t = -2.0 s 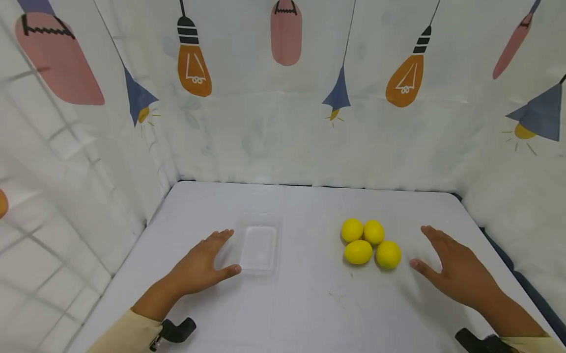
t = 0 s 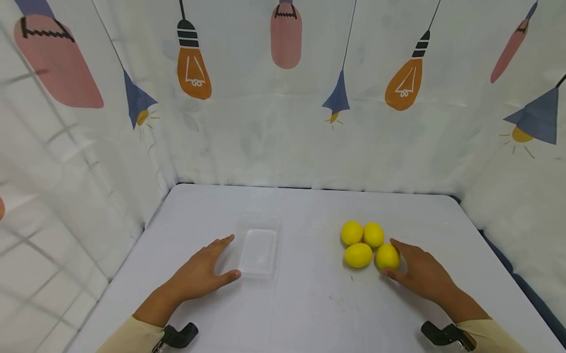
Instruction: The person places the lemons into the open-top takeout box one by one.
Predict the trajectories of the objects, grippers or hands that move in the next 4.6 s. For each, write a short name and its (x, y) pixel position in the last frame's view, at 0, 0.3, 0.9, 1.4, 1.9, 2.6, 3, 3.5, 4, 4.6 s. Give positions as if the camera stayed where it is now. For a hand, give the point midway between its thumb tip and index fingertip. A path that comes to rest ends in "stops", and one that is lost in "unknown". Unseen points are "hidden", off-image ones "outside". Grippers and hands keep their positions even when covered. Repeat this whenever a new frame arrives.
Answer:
yellow lemon: (387, 258) (387, 258) (390, 256) (383, 250) (375, 245) (359, 239) (351, 237) (339, 237) (326, 238) (312, 239)
right hand: (381, 261) (381, 261) (384, 258) (377, 251) (368, 246) (352, 241) (344, 240) (331, 241) (317, 241) (304, 242)

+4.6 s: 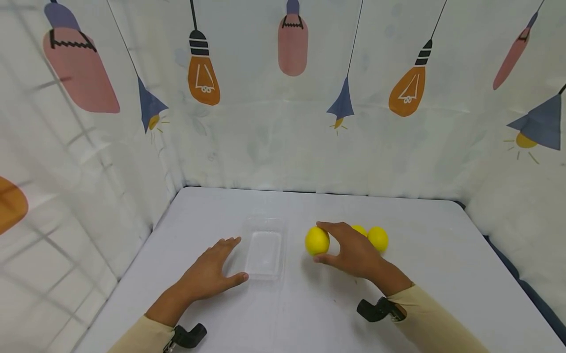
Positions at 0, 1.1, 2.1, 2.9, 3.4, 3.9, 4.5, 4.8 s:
yellow lemon: (317, 241) (297, 242) (279, 245) (266, 249) (259, 252) (256, 254) stops
right hand: (308, 244) (287, 245) (268, 248) (255, 251) (247, 254) (243, 256) stops

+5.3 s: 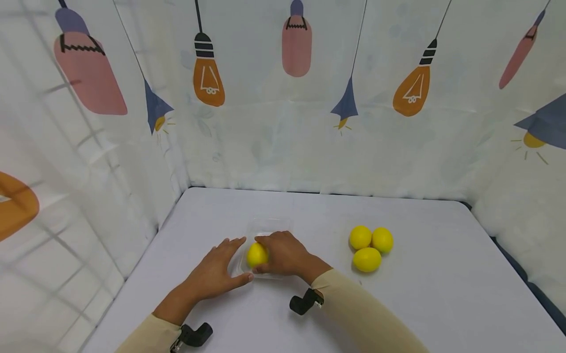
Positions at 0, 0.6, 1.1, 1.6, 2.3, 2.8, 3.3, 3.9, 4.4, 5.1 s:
right hand: (245, 258) (247, 256) (259, 251) (276, 250) (305, 251) (322, 250) (335, 253) (351, 255) (358, 257) (354, 265)

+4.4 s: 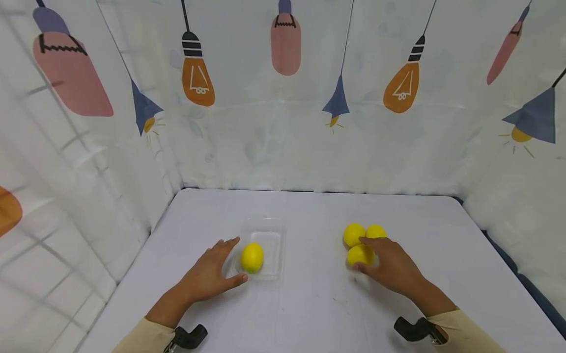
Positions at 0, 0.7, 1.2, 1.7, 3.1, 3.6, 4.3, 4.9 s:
yellow lemon: (359, 257) (358, 260) (360, 261) (360, 260) (350, 260) (342, 255) (326, 251) (312, 248)
right hand: (351, 255) (348, 262) (349, 266) (350, 263) (339, 263) (330, 258) (315, 253) (302, 251)

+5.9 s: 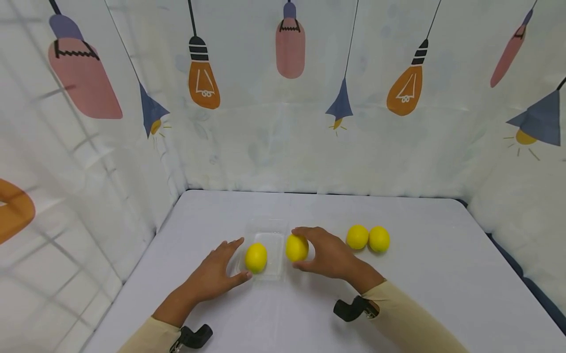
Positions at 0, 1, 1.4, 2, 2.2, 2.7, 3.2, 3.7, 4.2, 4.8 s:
yellow lemon: (296, 248) (283, 250) (277, 252) stops
right hand: (284, 251) (269, 252) (263, 254) (262, 254) (261, 254) (262, 256) (264, 259) (268, 257) (279, 255) (303, 249)

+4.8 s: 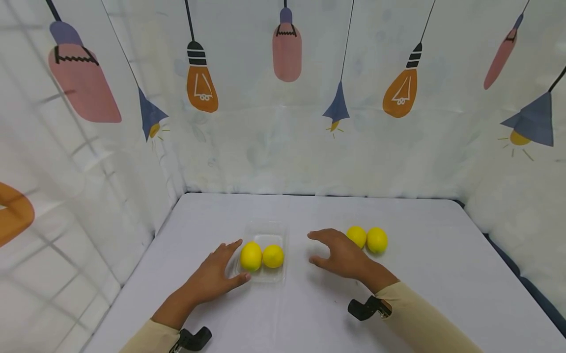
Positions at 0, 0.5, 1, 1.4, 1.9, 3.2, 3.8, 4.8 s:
right hand: (301, 251) (323, 246) (343, 242) (354, 241) (364, 241) (369, 242) (371, 242) (369, 234)

